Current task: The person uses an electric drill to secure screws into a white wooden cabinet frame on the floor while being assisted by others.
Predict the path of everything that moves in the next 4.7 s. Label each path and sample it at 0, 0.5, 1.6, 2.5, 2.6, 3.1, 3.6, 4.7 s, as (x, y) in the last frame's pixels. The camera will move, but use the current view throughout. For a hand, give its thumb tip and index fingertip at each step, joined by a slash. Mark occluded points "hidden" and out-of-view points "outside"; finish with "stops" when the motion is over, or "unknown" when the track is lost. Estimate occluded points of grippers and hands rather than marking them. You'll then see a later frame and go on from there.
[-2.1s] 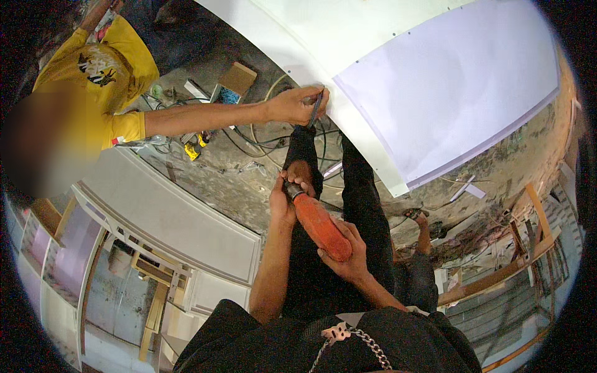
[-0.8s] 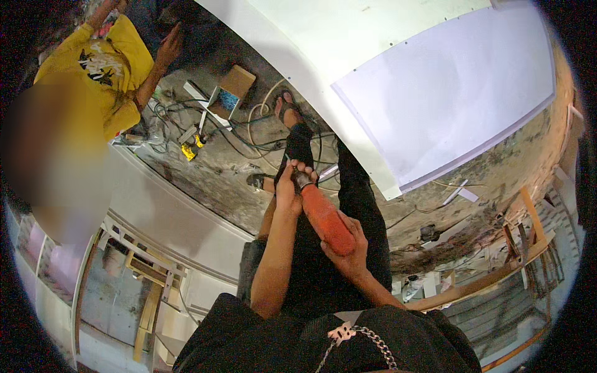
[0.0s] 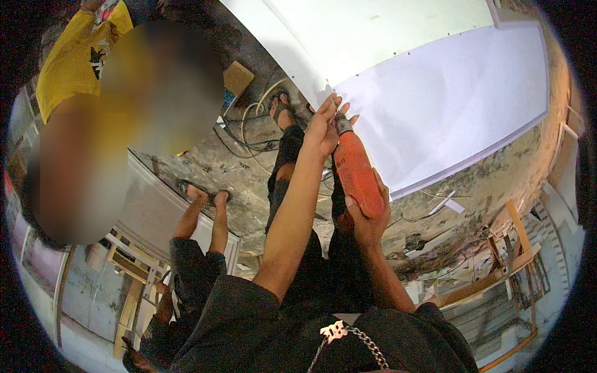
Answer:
orange electric drill: (357, 170) (347, 170) (362, 164) (352, 159) (350, 161) (346, 161) stops
left hand: (333, 102)/(336, 96) (315, 110)/(309, 102) (325, 102)/(335, 98) stops
right hand: (349, 200)/(375, 173) (340, 199)/(363, 170) (355, 193)/(378, 164) (342, 188)/(371, 159) (340, 191)/(369, 161) (338, 190)/(367, 160) stops

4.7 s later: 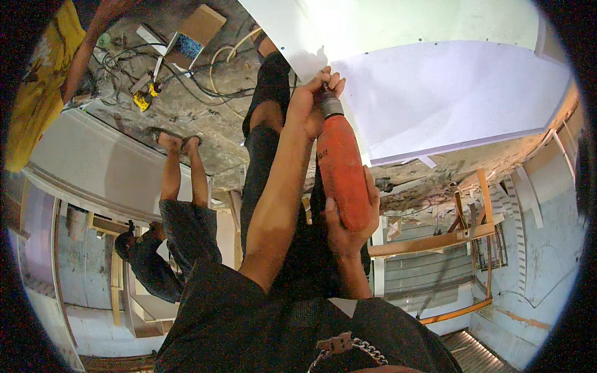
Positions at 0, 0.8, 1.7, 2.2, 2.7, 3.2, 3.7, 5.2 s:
orange electric drill: (342, 166) (349, 166) (351, 165) (352, 163) (352, 164) (350, 163) (351, 164) (359, 149)
right hand: (332, 199)/(366, 171) (339, 199)/(372, 169) (340, 198)/(373, 168) (343, 199)/(375, 167) (341, 198)/(376, 167) (340, 193)/(374, 164) (340, 192)/(374, 165) (348, 181)/(380, 141)

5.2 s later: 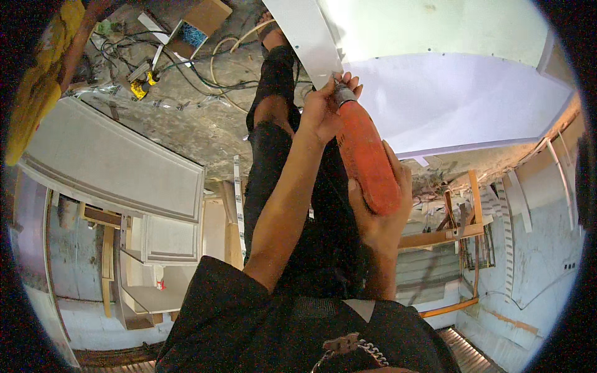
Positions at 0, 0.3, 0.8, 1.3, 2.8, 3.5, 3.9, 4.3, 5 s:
orange electric drill: (368, 153) (368, 153) (367, 153) (364, 148) (353, 142) (376, 182) (369, 152) (362, 145) (364, 144)
left hand: (331, 76)/(343, 75) (332, 82)/(349, 84) (356, 103)/(365, 94) (344, 97)/(366, 97) (322, 82)/(314, 74) (328, 67)/(303, 62) (317, 69)/(304, 59) (317, 70)/(309, 62) (317, 70)/(310, 60)
right hand: (356, 183)/(387, 146) (353, 183)/(387, 147) (355, 181)/(387, 147) (355, 172)/(381, 137) (347, 168)/(376, 130) (365, 208)/(397, 180) (357, 179)/(387, 150) (354, 171)/(381, 142) (359, 170)/(384, 140)

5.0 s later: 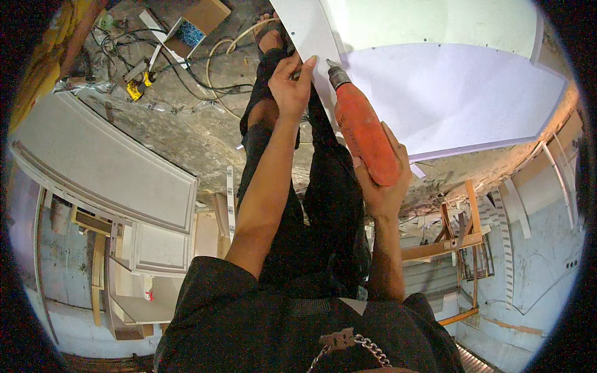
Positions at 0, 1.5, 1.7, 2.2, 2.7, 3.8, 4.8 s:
orange electric drill: (364, 131) (361, 190) (326, 191) (295, 157) (274, 154) (343, 220) (371, 217)
small dark screw: hidden hidden hidden hidden hidden (287, 102) (320, 98)
left hand: (314, 60)/(306, 51) (284, 67)/(280, 67) (233, 80)/(234, 84) (200, 40)/(199, 37) (188, 34)/(189, 34) (276, 116)/(284, 99) (326, 106)/(324, 88)
right hand: (360, 159)/(386, 126) (355, 220)/(383, 186) (327, 221)/(347, 186) (292, 189)/(315, 157) (259, 182)/(296, 151) (335, 259)/(369, 216) (360, 252)/(389, 216)

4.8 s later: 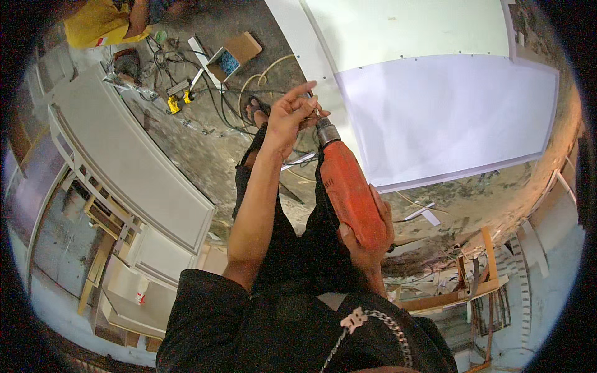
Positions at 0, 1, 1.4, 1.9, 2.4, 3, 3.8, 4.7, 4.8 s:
orange electric drill: (352, 190) (331, 145) (331, 142) (330, 141) (327, 140) (326, 140) (323, 139) (328, 140) (330, 139)
left hand: (313, 98)/(316, 90) (311, 88)/(325, 87) (318, 89)/(328, 84) (315, 86)/(322, 81) (314, 88)/(323, 85) (314, 85)/(321, 79) (314, 86)/(323, 81) stops
right hand: (342, 226)/(370, 191) (321, 170)/(352, 142) (318, 169)/(350, 141) (316, 169)/(348, 138) (314, 170)/(343, 134) (313, 170)/(343, 135) (310, 168)/(340, 135) (316, 171)/(344, 136) (318, 172)/(347, 137)

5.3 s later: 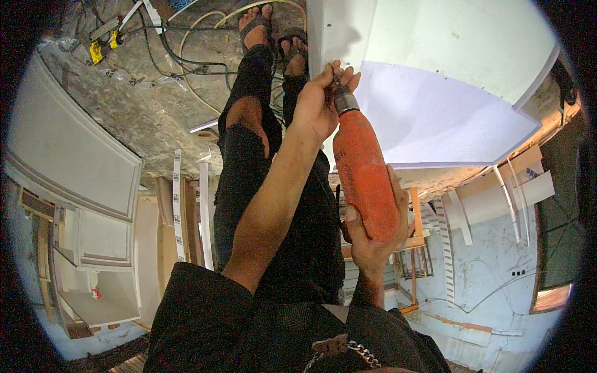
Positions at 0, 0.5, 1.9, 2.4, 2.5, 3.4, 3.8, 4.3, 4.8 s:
orange electric drill: (364, 169) (368, 167) (365, 167) (365, 166) (363, 165) (367, 164) (367, 163) (364, 161) (363, 154)
right hand: (346, 208)/(388, 173) (354, 206)/(393, 170) (350, 204)/(390, 171) (351, 205)/(391, 171) (350, 204)/(389, 170) (361, 197)/(395, 165) (356, 199)/(394, 166) (352, 196)/(390, 162) (353, 185)/(391, 153)

